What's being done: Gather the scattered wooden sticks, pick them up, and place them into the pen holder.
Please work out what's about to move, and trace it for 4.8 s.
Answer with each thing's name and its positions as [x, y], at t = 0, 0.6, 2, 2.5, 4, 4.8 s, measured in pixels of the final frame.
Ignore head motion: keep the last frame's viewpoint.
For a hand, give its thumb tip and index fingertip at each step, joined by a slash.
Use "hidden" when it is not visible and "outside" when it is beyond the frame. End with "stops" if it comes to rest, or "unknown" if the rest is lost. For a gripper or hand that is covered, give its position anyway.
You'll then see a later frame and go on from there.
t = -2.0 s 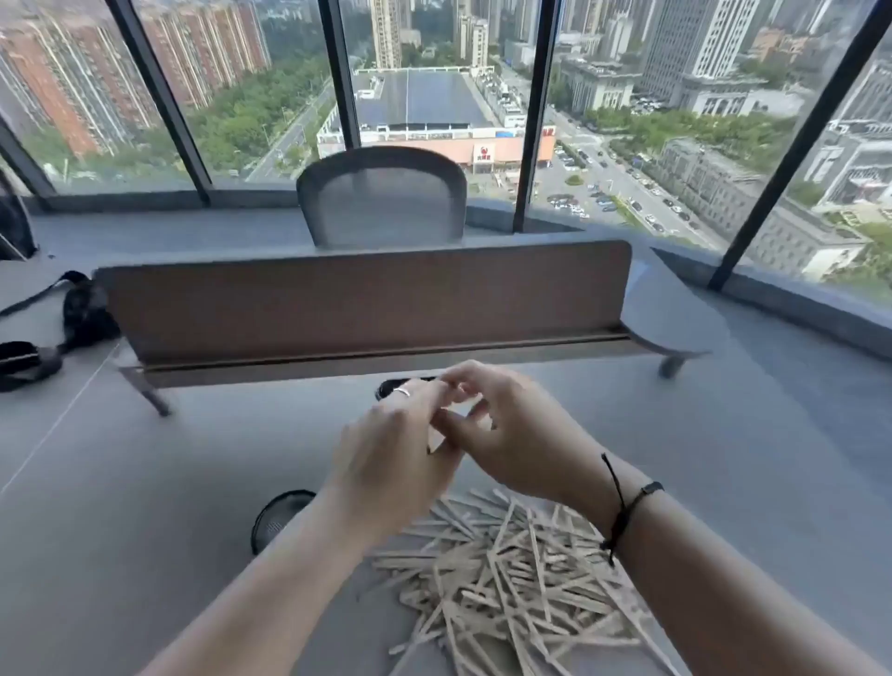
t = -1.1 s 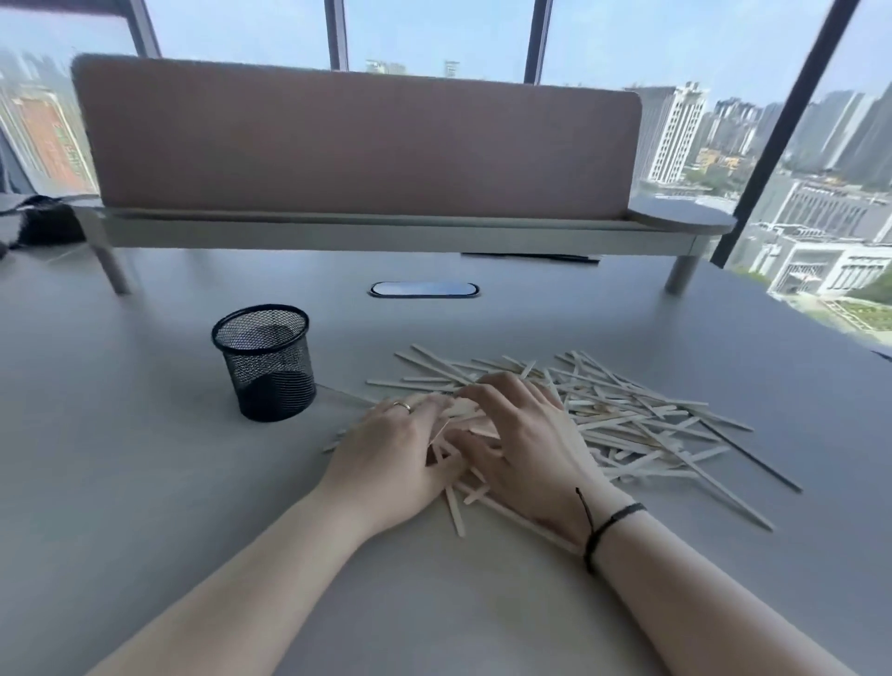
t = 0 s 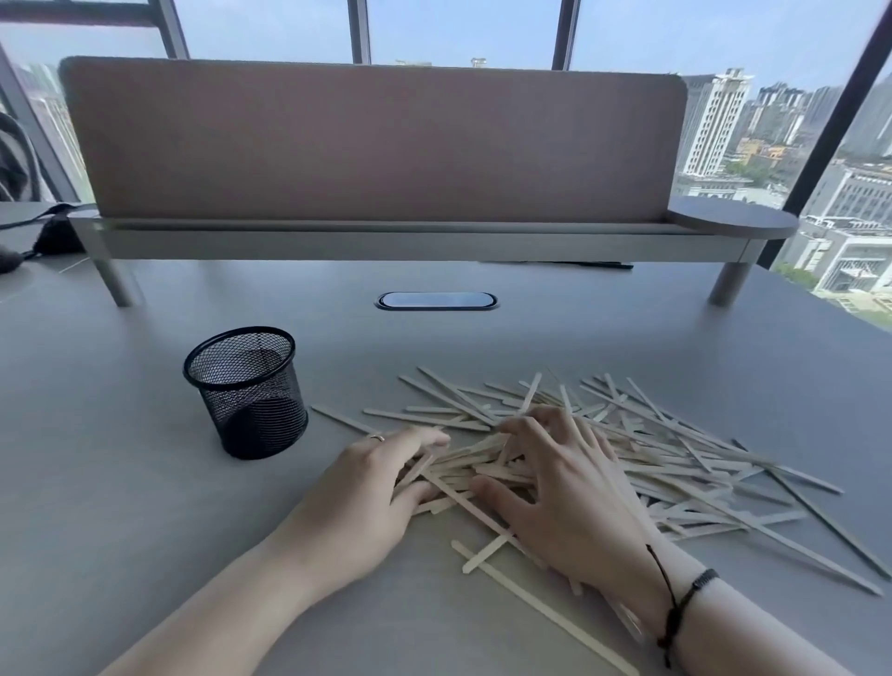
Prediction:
pile of wooden sticks: [516, 460] [525, 455] [624, 465] [597, 488] stops
bunch of wooden sticks: hidden [432, 471] [431, 476] [401, 453] [303, 406] [347, 435]
bunch of wooden sticks: hidden hidden [517, 449] [547, 438] [620, 426] [507, 445]
left hand: [429, 487]/[451, 438] [408, 465]/[451, 424] [409, 499]/[420, 483] [417, 454]/[397, 450] [360, 368]/[303, 427] [398, 392]/[389, 405]
right hand: [475, 477]/[495, 421] [477, 492]/[481, 441] [499, 465]/[492, 443] [526, 452]/[506, 417] [623, 327]/[593, 369] [455, 401]/[496, 464]

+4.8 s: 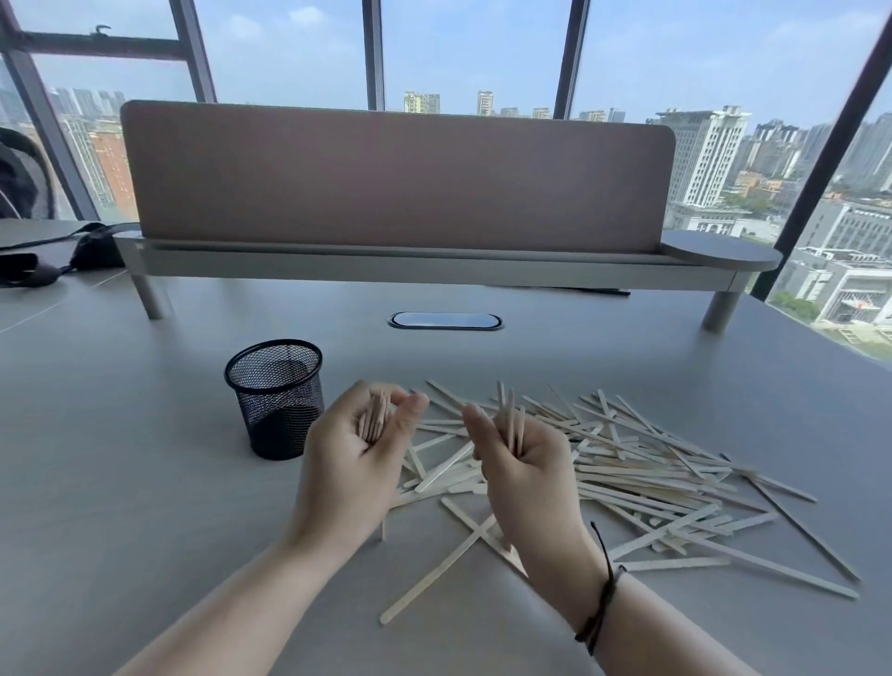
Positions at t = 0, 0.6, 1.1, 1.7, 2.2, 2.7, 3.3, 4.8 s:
bunch of wooden sticks: [375, 432] [335, 411] [332, 407] [338, 411] [337, 411] [336, 410] [346, 416] [344, 421]
bunch of wooden sticks: [513, 446] [463, 521] [465, 476] [455, 478] [466, 470] [483, 456] [526, 401] [495, 422]
left hand: [420, 396]/[411, 408] [378, 374]/[336, 432] [370, 370]/[335, 426] [375, 374]/[337, 430] [373, 375]/[338, 431] [371, 372]/[347, 430] [384, 377]/[340, 435] [384, 379]/[336, 435]
right hand: [468, 406]/[502, 464] [433, 590]/[439, 543] [446, 484]/[457, 477] [430, 492]/[460, 476] [450, 477]/[466, 467] [424, 477]/[503, 465] [473, 367]/[527, 430] [450, 373]/[491, 421]

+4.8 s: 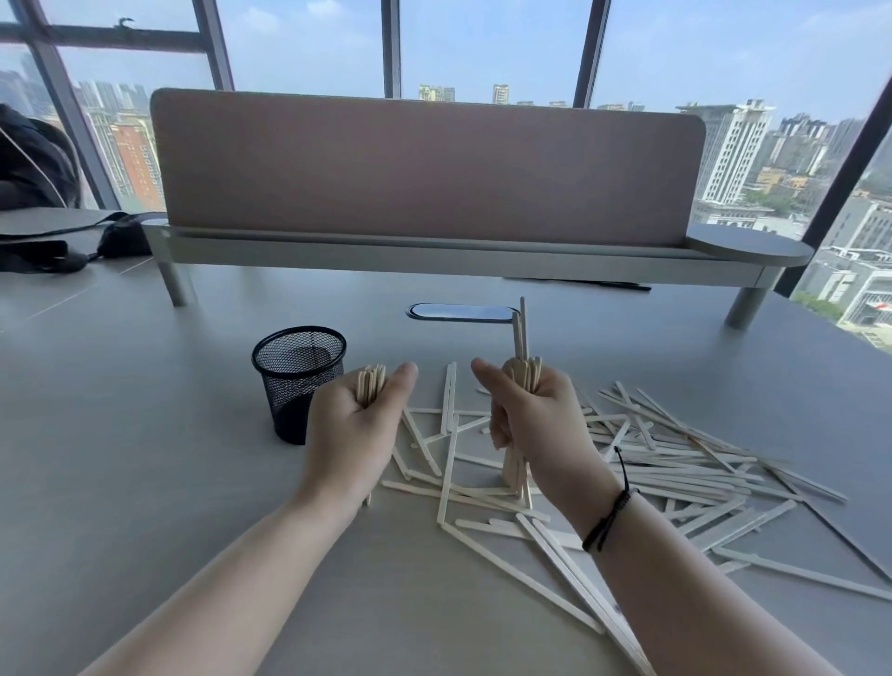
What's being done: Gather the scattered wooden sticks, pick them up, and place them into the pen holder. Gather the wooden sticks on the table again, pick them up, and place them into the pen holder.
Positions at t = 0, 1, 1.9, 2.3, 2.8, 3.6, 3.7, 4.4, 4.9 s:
pile of wooden sticks: [641, 481] [641, 481] [641, 481] [641, 481] [662, 492] [555, 475] [549, 476] [538, 481] [550, 477]
bunch of wooden sticks: [368, 407] [343, 390] [296, 377] [306, 362] hidden hidden hidden hidden hidden
bunch of wooden sticks: [520, 411] [502, 404] [313, 362] [322, 358] hidden hidden hidden hidden hidden
left hand: [410, 366]/[362, 420] [371, 318]/[336, 390] [271, 284]/[267, 293] [424, 399]/[418, 374] [594, 630]/[615, 536] [525, 511]/[465, 404] [524, 513]/[461, 401] [529, 528]/[507, 424] [526, 512]/[512, 422]
right hand: [476, 362]/[517, 410] [464, 310]/[511, 381] [318, 278]/[305, 286] [400, 323]/[388, 315] [526, 438]/[516, 417] [564, 433]/[571, 396] [560, 439]/[569, 400] [521, 485]/[523, 455] [540, 463]/[540, 410]

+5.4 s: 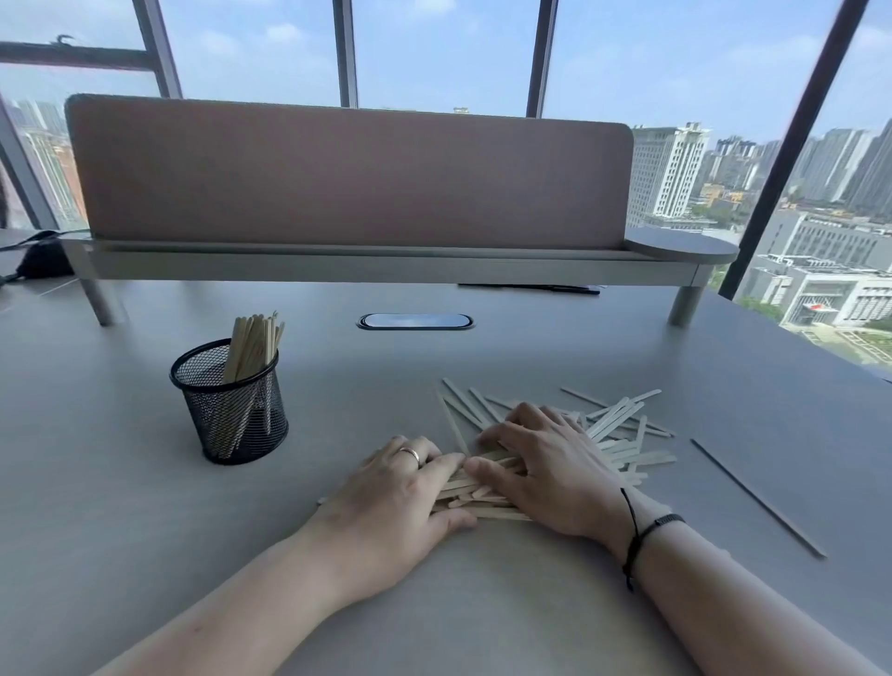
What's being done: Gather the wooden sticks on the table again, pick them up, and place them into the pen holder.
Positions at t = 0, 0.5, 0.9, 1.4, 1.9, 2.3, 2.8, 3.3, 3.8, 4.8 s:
pile of wooden sticks: [481, 481] [482, 482] [482, 484] [473, 501] [476, 503] [468, 498] [468, 492] [469, 496] stops
bunch of wooden sticks: hidden [436, 485] [425, 471] [415, 475] [369, 437] [311, 355] [305, 412] [307, 417] [299, 437] [337, 461]
bunch of wooden sticks: hidden hidden hidden hidden hidden [504, 483] [498, 486] [514, 482] [507, 453] [416, 473]
left hand: [476, 512]/[471, 453] [461, 497]/[450, 479] [428, 477]/[420, 481] [411, 495]/[414, 480] [381, 443]/[337, 451] [350, 345]/[293, 408] [347, 372]/[302, 429] [343, 370]/[305, 432] [338, 366]/[304, 431] [386, 390]/[355, 454]
right hand: [468, 463]/[477, 442] [468, 456]/[515, 462] [475, 442]/[533, 457] [444, 451]/[507, 469] [486, 422]/[521, 446] [443, 512]/[470, 464] [435, 508]/[489, 477] [433, 495]/[504, 472] [456, 450]/[504, 452] [361, 402]/[390, 486]

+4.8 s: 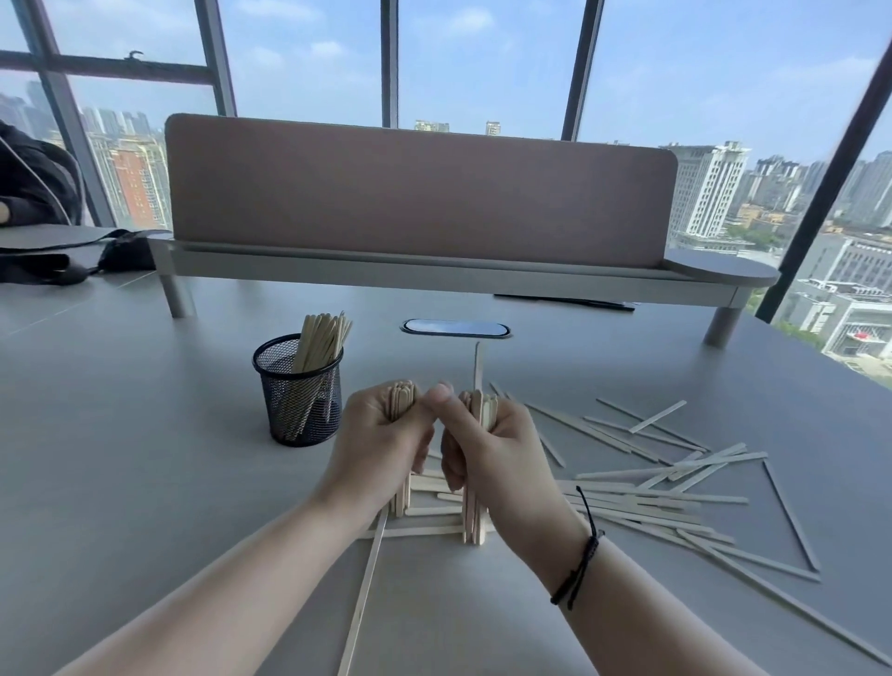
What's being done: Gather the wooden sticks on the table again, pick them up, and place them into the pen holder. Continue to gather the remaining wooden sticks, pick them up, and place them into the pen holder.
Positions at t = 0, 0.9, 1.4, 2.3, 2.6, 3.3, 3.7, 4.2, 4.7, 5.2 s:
pile of wooden sticks: [599, 491] [599, 491] [599, 491] [500, 486] [522, 496] [510, 473] [527, 477] [524, 480] [498, 477] [515, 467]
bunch of wooden sticks: [401, 446] [260, 274] [286, 348] [293, 361] hidden hidden hidden hidden hidden hidden
bunch of wooden sticks: [475, 460] [354, 286] [302, 345] [311, 362] hidden hidden hidden hidden hidden hidden
left hand: [449, 385]/[416, 441] [261, 180]/[262, 249] [278, 280]/[274, 331] [467, 558]/[475, 469] [489, 462]/[471, 430] [515, 521]/[495, 411] [513, 508]/[493, 435] [512, 509]/[493, 437] [515, 526]/[490, 408] [511, 500]/[485, 426]
right hand: [430, 393]/[457, 467] [343, 198]/[348, 273] [276, 261]/[288, 281] [468, 507]/[468, 446] [487, 528]/[480, 453] [507, 470]/[505, 443] [539, 416]/[542, 407] [577, 411]/[598, 428] [485, 435]/[479, 437] [585, 428]/[608, 421]

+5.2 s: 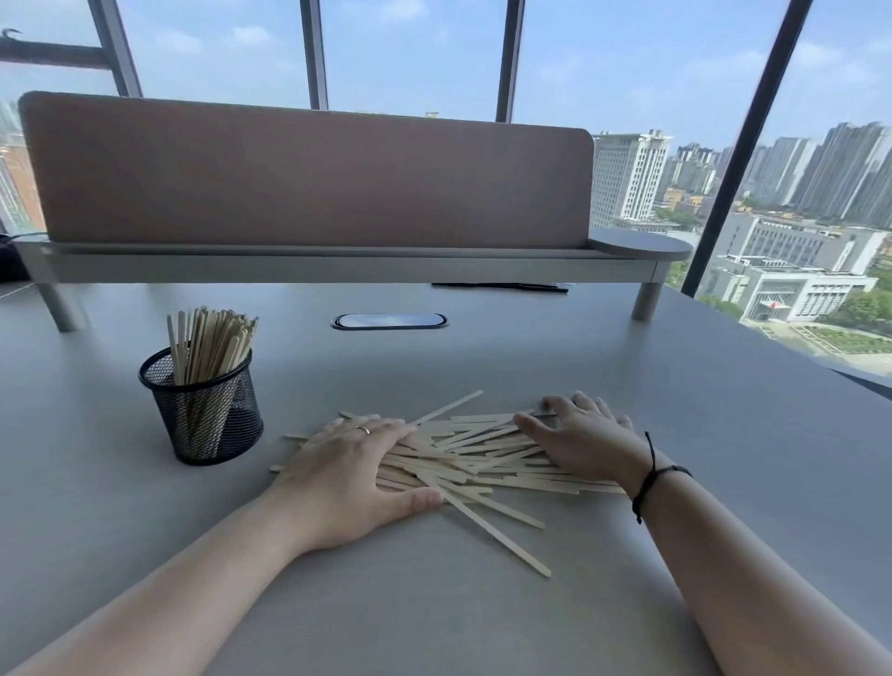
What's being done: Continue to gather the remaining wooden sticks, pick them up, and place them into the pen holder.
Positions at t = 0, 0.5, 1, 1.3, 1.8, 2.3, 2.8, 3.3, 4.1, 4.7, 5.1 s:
pile of wooden sticks: [446, 460] [425, 466] [423, 469] [424, 465] [415, 463] [415, 461] [414, 462] [412, 457] [389, 469] stops
bunch of wooden sticks: hidden hidden hidden hidden hidden [373, 462] [366, 450] [366, 451] [294, 374] [313, 436] [314, 435]
left hand: [441, 496]/[417, 420] [443, 502]/[419, 416] [441, 517]/[417, 408] [438, 502]/[416, 418] [418, 500]/[396, 428] [419, 490]/[371, 463] [415, 472]/[343, 457] [407, 485]/[340, 457] [328, 324]/[299, 395] [363, 376]/[319, 432] [358, 378]/[320, 430]
right hand: [518, 412]/[543, 402] [453, 458]/[464, 408] [461, 526]/[443, 452] [442, 546]/[427, 427] [439, 489]/[435, 424] [421, 488]/[427, 433] [412, 489]/[449, 455] [413, 484]/[462, 454] [411, 482]/[458, 451] stops

